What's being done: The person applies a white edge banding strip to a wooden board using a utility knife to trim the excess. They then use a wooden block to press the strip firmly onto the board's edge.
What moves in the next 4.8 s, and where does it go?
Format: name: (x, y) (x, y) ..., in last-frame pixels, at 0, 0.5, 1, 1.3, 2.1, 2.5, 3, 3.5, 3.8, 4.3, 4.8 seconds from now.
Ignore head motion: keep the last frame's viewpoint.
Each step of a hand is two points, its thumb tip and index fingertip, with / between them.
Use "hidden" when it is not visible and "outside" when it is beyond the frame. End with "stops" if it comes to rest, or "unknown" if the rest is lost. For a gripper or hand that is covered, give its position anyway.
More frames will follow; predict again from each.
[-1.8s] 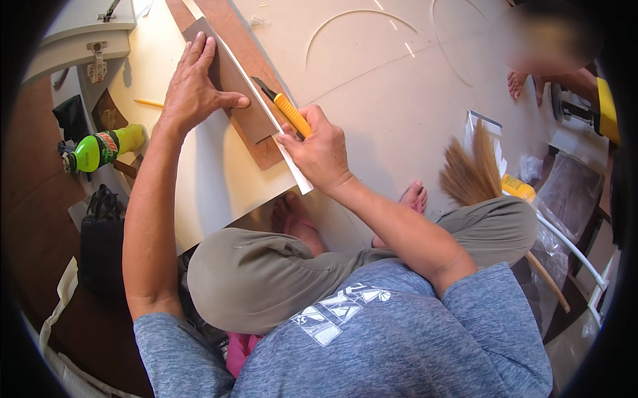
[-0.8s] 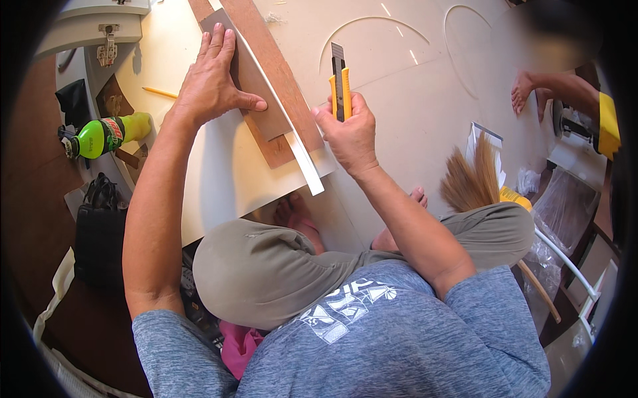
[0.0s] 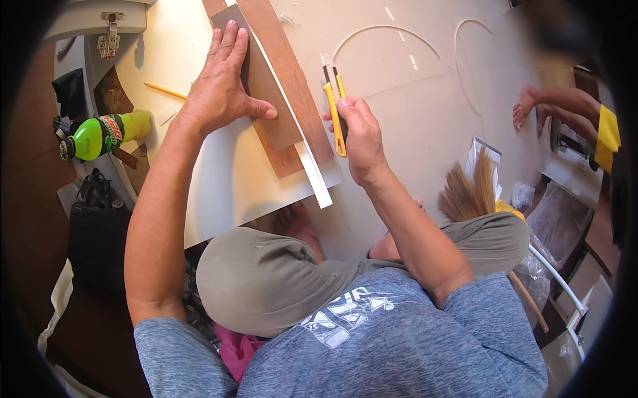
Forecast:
yellow utility knife: (335, 104) (342, 94) (318, 73) (274, 42) (268, 51) (286, 53) (265, 39) (301, 117) (289, 62) (270, 41) (257, 31)
right hand: (335, 98)/(329, 101) (332, 89)/(336, 95) (313, 78)/(319, 76) (279, 60)/(286, 46) (281, 83)/(284, 62) (291, 81)/(295, 51) (272, 59)/(278, 43) (307, 143)/(313, 113) (298, 89)/(304, 62) (277, 63)/(283, 42) (269, 57)/(274, 42)

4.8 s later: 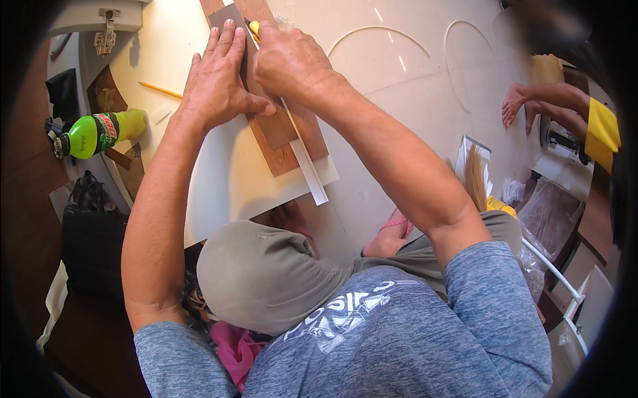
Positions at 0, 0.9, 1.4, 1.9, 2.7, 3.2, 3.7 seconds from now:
yellow utility knife: (255, 30) (261, 41) (302, 108) (277, 65) (312, 146) (327, 80) (314, 71)
dark brown wooden block: (254, 80) (257, 78) (259, 78) (256, 78) (262, 83) (260, 79) (233, 81)
right hand: (267, 55)/(271, 41) (266, 73)/(277, 51) (306, 137)/(317, 104) (282, 95)/(295, 71) (322, 176)/(325, 139) (317, 99)/(328, 80) (298, 86)/(313, 78)

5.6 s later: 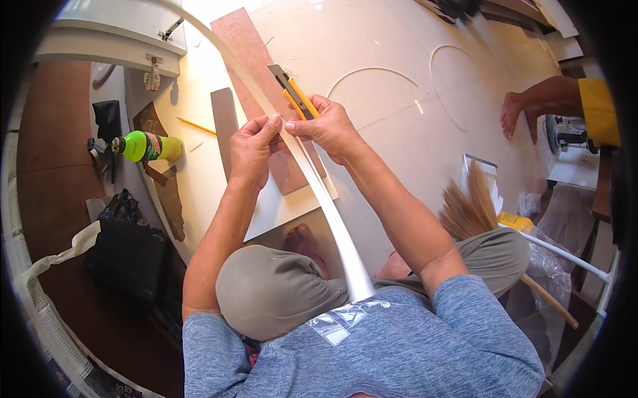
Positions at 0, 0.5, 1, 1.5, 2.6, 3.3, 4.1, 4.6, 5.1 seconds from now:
yellow utility knife: (298, 99) (304, 106) (307, 103) (297, 108) (331, 108) (309, 96) (285, 83) (282, 83) (299, 85)
dark brown wooden block: (227, 134) (227, 134) (227, 134) (227, 134) (227, 134) (227, 134) (267, 142) (272, 145) (284, 147)
white edge banding strip: (283, 127) (283, 129) (279, 130) (284, 132) (268, 106) (282, 113) (274, 107) (277, 113) (284, 107)
left hand: (279, 116)/(280, 120) (280, 120)/(283, 127) (278, 125)/(280, 128) (286, 127)/(285, 133) (261, 94)/(266, 103) (278, 118)/(266, 120) (282, 150)/(250, 130) (288, 158)/(256, 132) (299, 162)/(267, 134)
right hand: (286, 124)/(291, 104) (292, 127)/(291, 109) (289, 126)/(296, 109) (295, 126)/(301, 115) (312, 126)/(325, 123) (291, 122)/(302, 112) (278, 110)/(291, 97) (280, 109)/(291, 95) (290, 108)/(300, 100)

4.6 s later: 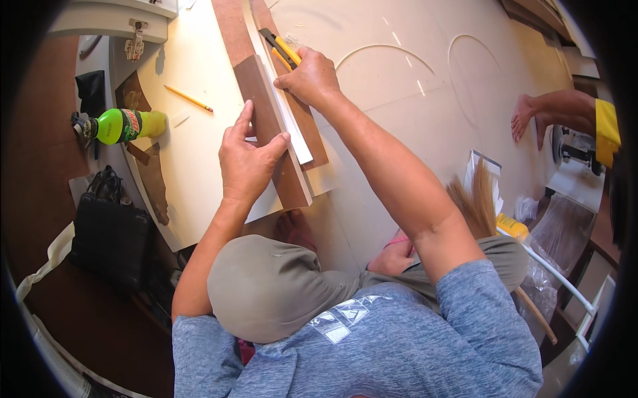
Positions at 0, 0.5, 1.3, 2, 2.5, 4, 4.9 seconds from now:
yellow utility knife: (285, 52) (305, 55) (328, 105) (331, 112) (332, 154) (349, 161) (344, 161)
dark brown wooden block: (269, 124) (282, 127) (280, 128) (279, 124) (280, 123) (290, 128) (290, 126)
white edge banding strip: (276, 85) (284, 79) (277, 75) (259, 56) (263, 55) (268, 67) (261, 60)
left hand: (287, 139)/(250, 106) (298, 143)/(263, 109) (293, 140)/(256, 110) (293, 127)/(261, 105) (275, 62)/(254, 48) (266, 63)/(255, 56) (249, 58)/(255, 54)
right hand: (281, 81)/(294, 66) (293, 81)/(305, 72) (310, 133)/(319, 120) (316, 136)/(330, 130) (302, 179)/(331, 163) (323, 175)/(333, 169) (322, 175)/(331, 169)

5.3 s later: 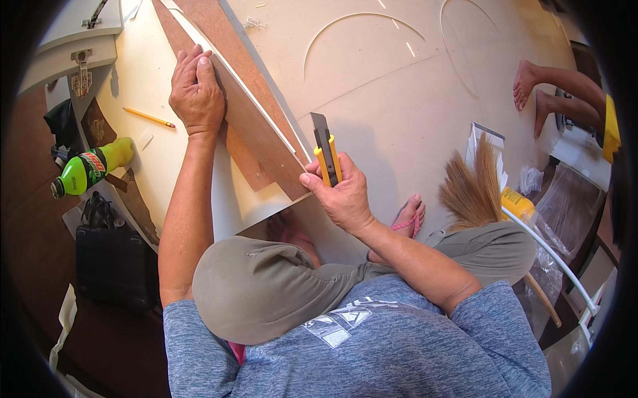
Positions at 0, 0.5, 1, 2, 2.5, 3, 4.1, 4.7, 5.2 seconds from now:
yellow utility knife: (327, 156) (328, 156) (327, 156) (280, 85) (256, 86) (257, 95) (303, 140) (271, 109) (324, 171)
left hand: (203, 59)/(209, 50) (210, 52)/(208, 52) (261, 130)/(217, 72) (280, 161)/(227, 80) (263, 111)/(227, 78) (260, 122)/(225, 78) (277, 159)/(226, 80) (274, 134)/(228, 80) (279, 159)/(228, 79)
right hand: (304, 176)/(314, 168) (305, 175)/(314, 168) (305, 175)/(315, 168) (284, 103)/(292, 89) (261, 106)/(274, 98) (263, 118)/(279, 110) (304, 164)/(317, 153) (276, 130)/(289, 123) (326, 190)/(338, 181)

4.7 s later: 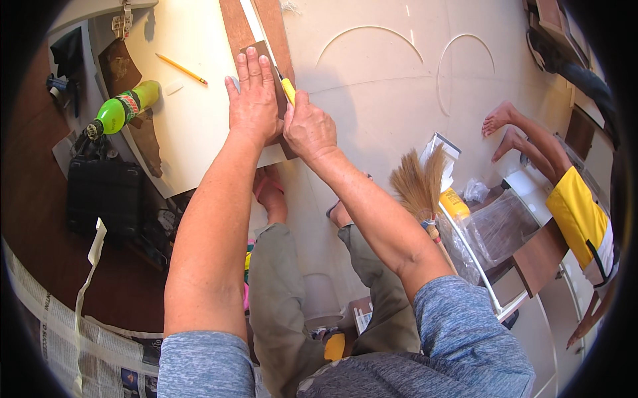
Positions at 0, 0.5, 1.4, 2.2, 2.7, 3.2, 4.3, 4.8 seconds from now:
yellow utility knife: (288, 90) (314, 144) (307, 143) (286, 80) (320, 167) (291, 92) (299, 116) (320, 167)
left hand: (284, 106)/(261, 56) (283, 127)/(262, 57) (283, 126)/(262, 57) (284, 95)/(261, 56) (283, 129)/(261, 58) (283, 114)/(262, 56) unknown
right hand: (289, 107)/(299, 103) (313, 158)/(322, 153) (308, 160)/(316, 155) (285, 96)/(295, 92) (319, 177)/(327, 171) (291, 108)/(301, 104) (300, 132)/(309, 127) (319, 180)/(327, 175)

